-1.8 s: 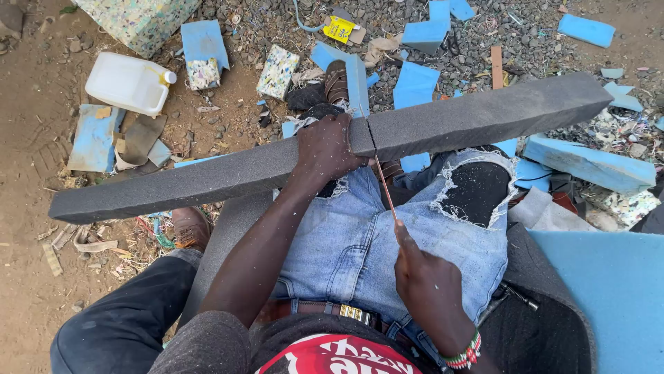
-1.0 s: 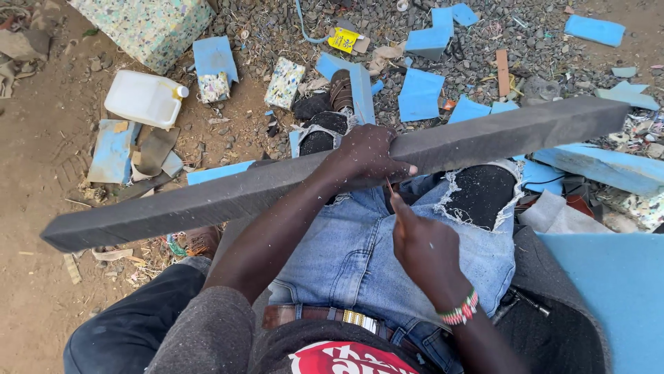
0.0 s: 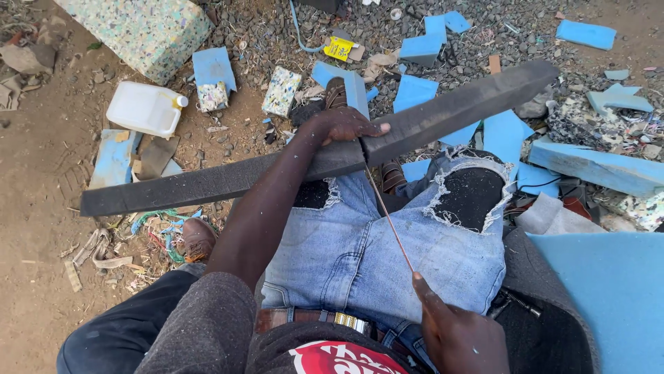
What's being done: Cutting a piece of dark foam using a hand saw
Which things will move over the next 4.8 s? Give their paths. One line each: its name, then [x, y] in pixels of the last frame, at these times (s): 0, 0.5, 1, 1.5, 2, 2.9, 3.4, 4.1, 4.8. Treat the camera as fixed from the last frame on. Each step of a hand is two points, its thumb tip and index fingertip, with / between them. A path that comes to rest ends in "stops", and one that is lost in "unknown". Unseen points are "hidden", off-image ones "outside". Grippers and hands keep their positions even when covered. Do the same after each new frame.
orange hacksaw blade: [392, 226] [410, 239] [417, 233] [474, 169] [453, 98] [502, 148] [394, 94] [393, 61] [396, 70]
wide dark foam piece: [462, 107] [429, 13] [370, 29] [324, 42] [382, 79] [362, 127] [360, 117] [340, 110] [370, 108]
long dark foam strip: [218, 181] [341, 100] [335, 84] [329, 68] stops
left hand: [390, 126]/[376, 139] outside/[418, 8] unknown
right hand: [427, 315]/[416, 277] [443, 319]/[438, 285] [443, 306]/[439, 275] [478, 266]/[469, 257] [429, 212]/[431, 203] [464, 208]/[467, 209] [393, 178]/[399, 151] [393, 155]/[399, 127] [399, 160]/[402, 129]

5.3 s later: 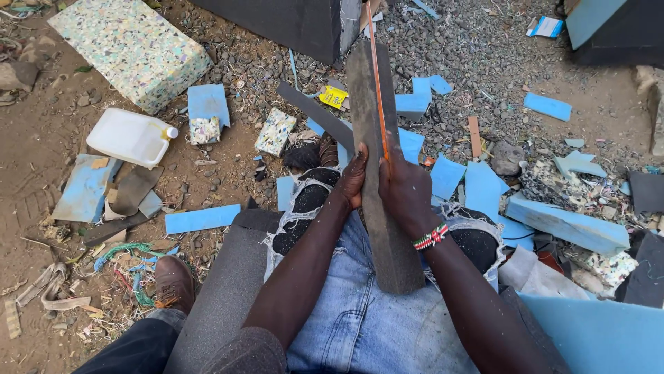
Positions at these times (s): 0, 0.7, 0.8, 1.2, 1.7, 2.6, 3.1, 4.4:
orange hacksaw blade: [378, 83] [366, 36] [365, 31] [362, 33] [369, 41] [366, 62] [364, 75] [326, 68]
wide dark foam piece: [380, 166] [384, 172] [385, 172] [384, 172] [383, 171] [381, 174] [377, 174] [363, 191]
left hand: [370, 138]/[384, 139] [370, 139]/[381, 137] [368, 142]/[378, 141] [370, 141]/[379, 142] [370, 139]/[380, 142] [373, 139]/[380, 141] [365, 139]/[382, 145] [322, 90]/[323, 100]
right hand: [385, 160]/[386, 131] [373, 95]/[373, 68] [373, 89]/[372, 64] [371, 83]/[369, 57] [380, 99]/[375, 74] [384, 130]/[377, 105] [384, 146]/[379, 121] [348, 124]/[339, 99]

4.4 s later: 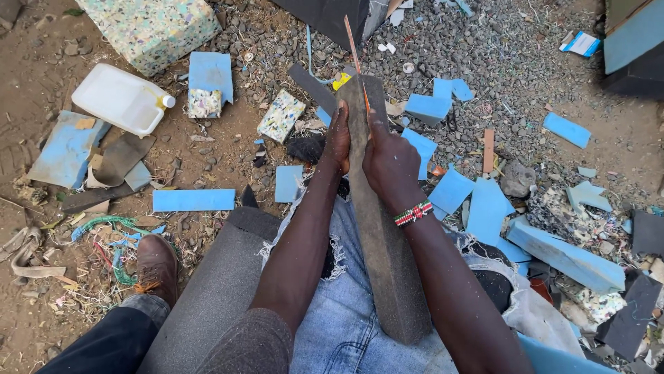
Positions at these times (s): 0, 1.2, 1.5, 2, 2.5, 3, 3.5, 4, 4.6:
orange hacksaw blade: [359, 73] [372, 142] [383, 142] [354, 138] [366, 170] [374, 196] [393, 205] [389, 191] [387, 216]
wide dark foam piece: [373, 208] [371, 206] [381, 210] [359, 212] [366, 207] [369, 207] [381, 200] [376, 203] [375, 204]
left hand: [347, 93]/[343, 100] [346, 102]/[345, 105] [367, 116]/[368, 120] [339, 129]/[354, 144] [343, 130]/[353, 137] [345, 132]/[355, 138] [367, 152]/[382, 156] [375, 158]/[384, 167] [350, 144]/[375, 153]
right hand: [375, 141]/[369, 111] [390, 208]/[384, 175] [398, 210]/[395, 180] [372, 193]/[364, 162] [383, 224]/[374, 192] [392, 261]/[383, 229] [403, 271]/[399, 238] [400, 228]/[393, 199] [399, 267]/[394, 236]

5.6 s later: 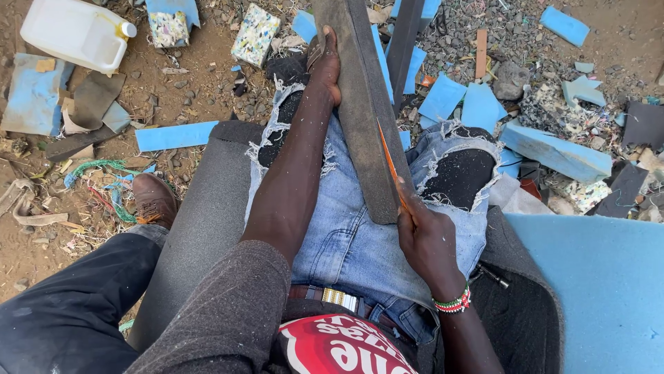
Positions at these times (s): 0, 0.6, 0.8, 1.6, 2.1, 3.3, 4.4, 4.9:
orange hacksaw blade: [384, 145] [396, 187] [401, 194] [421, 273] [535, 278] outside outside outside
wide dark foam piece: [360, 99] [367, 105] [368, 104] [367, 104] [360, 93] [364, 80] [364, 90] [364, 101]
left hand: [326, 27]/[354, 42] [332, 33]/[352, 43] [335, 34]/[351, 44] [330, 30]/[349, 33] [319, 13]/[358, 25] outside outside/[364, 3] outside
right hand: [405, 214]/[400, 179] [416, 262]/[414, 226] [423, 274]/[421, 239] [441, 370]/[440, 334] [487, 346]/[502, 315] outside [363, 11]/outside [362, 17]/outside

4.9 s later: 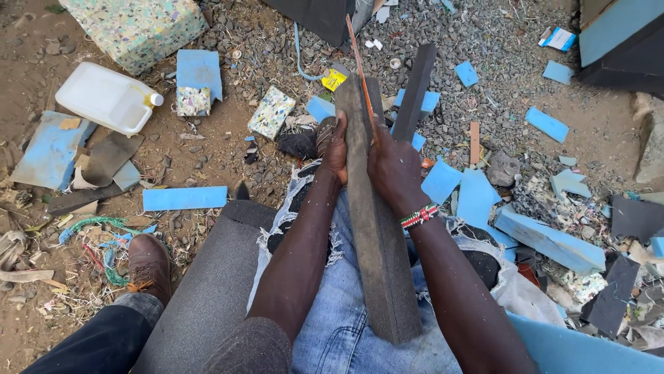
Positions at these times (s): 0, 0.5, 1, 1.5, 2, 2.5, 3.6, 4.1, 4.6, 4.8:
orange hacksaw blade: [360, 73] [353, 74] [359, 107] [367, 138] [371, 161] [377, 168] [379, 203] [391, 238] [385, 187] [386, 177]
wide dark foam piece: [373, 210] [372, 210] [369, 214] [369, 210] [367, 207] [368, 197] [364, 199] [372, 198] [367, 162] [369, 158]
left hand: [348, 113]/[371, 120] [344, 110]/[369, 113] [344, 115]/[365, 120] [345, 118]/[360, 122] [345, 116]/[350, 121] [347, 126]/[369, 129] [343, 131]/[353, 128] [346, 134]/[368, 136] [365, 139]/[378, 148] [369, 137]/[379, 142]
right hand: [377, 145]/[372, 115] [370, 140]/[364, 114] [378, 170]/[370, 146] [386, 200]/[378, 169] [390, 227]/[380, 196] [389, 228]/[387, 198] [393, 262]/[390, 233] [406, 303]/[405, 272] [399, 242]/[392, 212] [397, 224]/[389, 197]

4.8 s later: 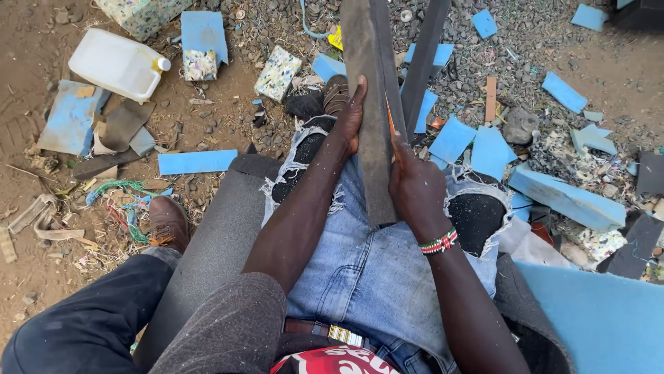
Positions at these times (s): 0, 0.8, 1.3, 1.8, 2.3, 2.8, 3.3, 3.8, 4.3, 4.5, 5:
orange hacksaw blade: [388, 112] [387, 139] [395, 154] [399, 122] [398, 115] [395, 124] [394, 149] [395, 183] [395, 208] [425, 217] [394, 118]
wide dark foam piece: [373, 99] [368, 102] [374, 100] [380, 77] [382, 71] [380, 71] [377, 70] [367, 70] [347, 64] [342, 62] [371, 105]
left hand: [372, 74]/[384, 83] [351, 76]/[366, 81] [357, 78]/[376, 81] [379, 92]/[356, 87] [372, 102]/[362, 105] [368, 97]/[354, 104] [364, 93]/[354, 98] [351, 91]/[339, 96] [331, 80]/[351, 82] [326, 79]/[354, 80] [359, 100]/[381, 107]
right hand: [400, 161]/[392, 133] [404, 199]/[399, 167] [406, 213]/[405, 184] [408, 166]/[401, 135] [407, 152]/[401, 128] [407, 176]/[400, 149] [407, 205]/[399, 178] [405, 244]/[405, 213] [409, 304]/[413, 271] [431, 322]/[440, 299] [405, 209]/[402, 204]

